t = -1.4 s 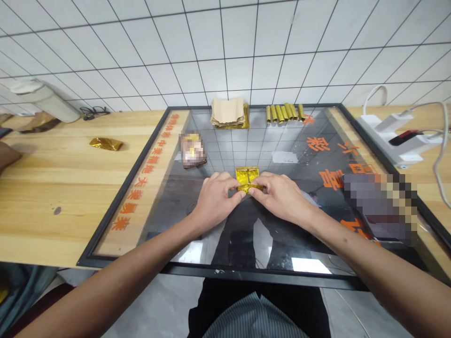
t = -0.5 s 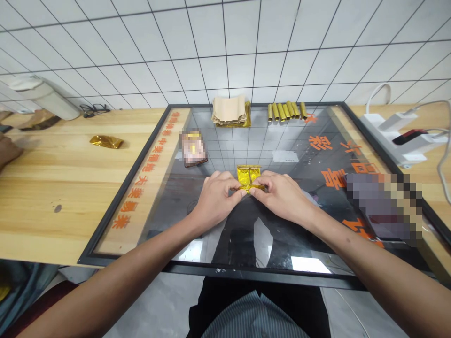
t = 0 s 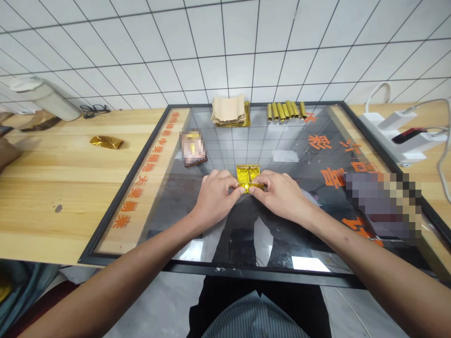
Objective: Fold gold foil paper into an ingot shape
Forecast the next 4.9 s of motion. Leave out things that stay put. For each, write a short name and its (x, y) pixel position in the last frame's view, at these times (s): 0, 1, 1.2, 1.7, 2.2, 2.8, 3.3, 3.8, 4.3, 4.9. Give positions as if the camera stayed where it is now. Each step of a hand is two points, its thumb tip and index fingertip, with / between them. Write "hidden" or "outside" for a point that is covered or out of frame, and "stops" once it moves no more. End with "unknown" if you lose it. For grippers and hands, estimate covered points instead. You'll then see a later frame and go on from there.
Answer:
left hand: (242, 188)/(236, 195) (249, 183)/(247, 189) stops
right hand: (251, 187)/(258, 195) (253, 189)/(257, 193) (264, 181)/(267, 192) (262, 185)/(266, 195) (264, 188)/(265, 192) (263, 184)/(267, 193) (264, 186)/(265, 189) (275, 185)/(261, 185) (271, 196)/(258, 190) (269, 199)/(254, 189)

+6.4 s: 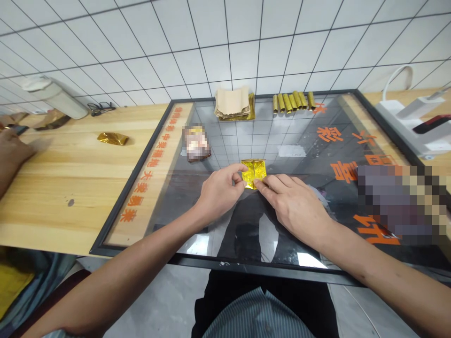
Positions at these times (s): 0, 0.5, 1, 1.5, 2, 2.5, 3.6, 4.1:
left hand: (241, 183)/(248, 172) (239, 183)/(248, 174) (238, 185)/(248, 175) (254, 204)/(253, 186) (248, 207)/(247, 191) (249, 206)/(246, 191) (244, 205)/(254, 204) (246, 206)/(253, 205)
right hand: (272, 195)/(257, 183) (271, 195)/(257, 182) (271, 195)/(257, 182) (268, 195)/(257, 182) (269, 196)/(256, 184) (269, 197)/(256, 183) (280, 188)/(255, 182) (282, 186)/(255, 184)

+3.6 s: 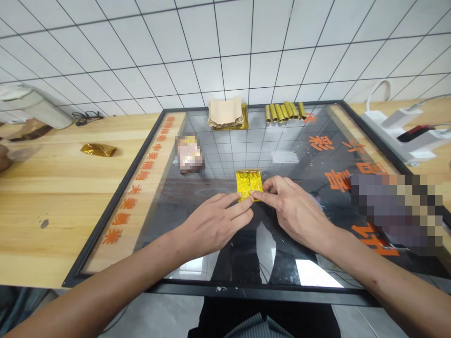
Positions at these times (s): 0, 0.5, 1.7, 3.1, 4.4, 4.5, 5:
left hand: (241, 220)/(251, 217) (243, 220)/(250, 219) (247, 223)/(254, 219) (249, 223)/(258, 219) stops
right hand: (278, 199)/(251, 194) (279, 197)/(251, 196) (277, 197)/(250, 196) (288, 198)/(261, 194) (284, 201)/(262, 196) (284, 201)/(262, 196) (278, 203)/(262, 198)

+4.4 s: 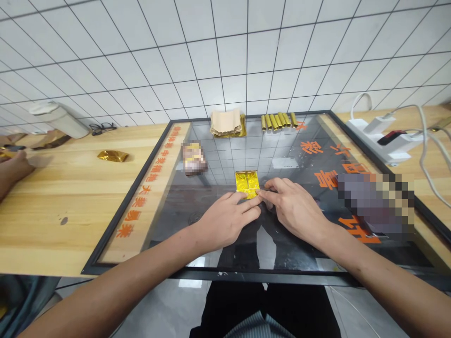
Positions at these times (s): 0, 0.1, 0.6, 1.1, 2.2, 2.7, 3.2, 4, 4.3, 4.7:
folded gold foil sheet: (247, 184) (247, 185) (248, 185) (247, 185) (247, 185) (247, 185) (246, 182) (254, 193) stops
left hand: (248, 217)/(255, 214) (248, 217)/(255, 214) (248, 220)/(256, 215) (233, 217)/(244, 206) (234, 218)/(241, 204) (233, 216)/(241, 204) (238, 204)/(244, 191) (243, 204)/(247, 204) (245, 196)/(245, 202) (247, 197)/(254, 197)
right hand: (278, 198)/(258, 194) (277, 198)/(258, 195) (273, 199)/(258, 196) (273, 203)/(258, 198) (271, 203)/(258, 198) (272, 202)/(258, 199) (278, 190)/(263, 185) (271, 194)/(265, 194) stops

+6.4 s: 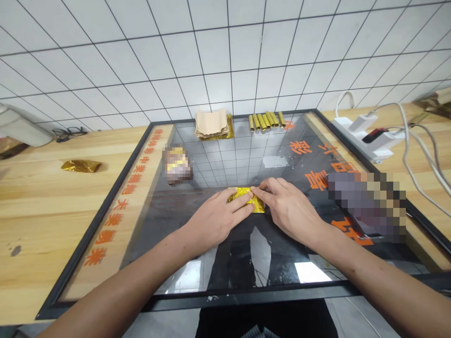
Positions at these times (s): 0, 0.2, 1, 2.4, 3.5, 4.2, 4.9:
right hand: (268, 197)/(253, 193) (273, 195)/(255, 191) (275, 194)/(256, 188) (285, 207)/(262, 197) (284, 226)/(266, 212) (280, 214)/(261, 201) (277, 199)/(263, 193)

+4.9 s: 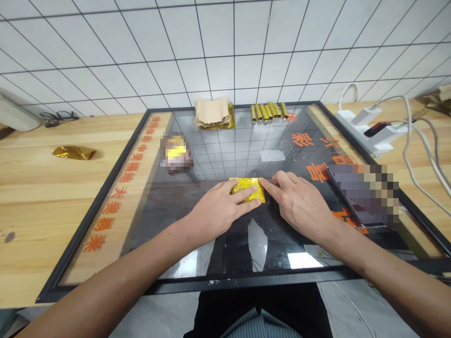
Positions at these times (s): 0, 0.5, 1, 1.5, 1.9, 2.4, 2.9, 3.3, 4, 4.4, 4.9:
left hand: (240, 207)/(259, 203) (239, 207)/(259, 203) (240, 207)/(259, 202) (239, 207)/(258, 203) (240, 207)/(258, 203) (240, 207)/(258, 203) (241, 208)/(259, 203) (239, 207)/(258, 203) (250, 214)/(261, 203) (265, 226)/(267, 209) (274, 230)/(270, 211)
right hand: (278, 190)/(263, 184) (278, 188)/(260, 181) (270, 188)/(255, 181) (280, 187)/(262, 179) (280, 187)/(260, 181) (279, 186)/(258, 180) (266, 175)/(259, 178) (256, 175)/(263, 176) stops

